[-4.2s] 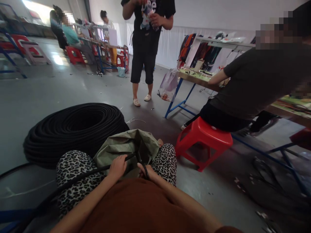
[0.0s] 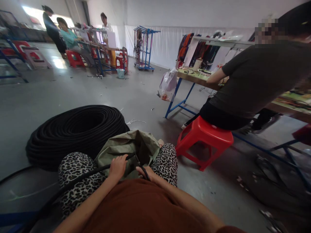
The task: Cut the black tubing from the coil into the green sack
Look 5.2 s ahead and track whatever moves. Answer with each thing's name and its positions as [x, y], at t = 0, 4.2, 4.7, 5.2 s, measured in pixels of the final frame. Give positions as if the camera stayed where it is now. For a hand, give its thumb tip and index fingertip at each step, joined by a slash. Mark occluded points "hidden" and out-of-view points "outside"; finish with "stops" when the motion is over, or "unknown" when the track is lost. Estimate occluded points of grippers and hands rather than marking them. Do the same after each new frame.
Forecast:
right hand: [135, 167]/[138, 174] [144, 164]/[143, 171] [145, 161]/[143, 168] [138, 164]/[141, 169]

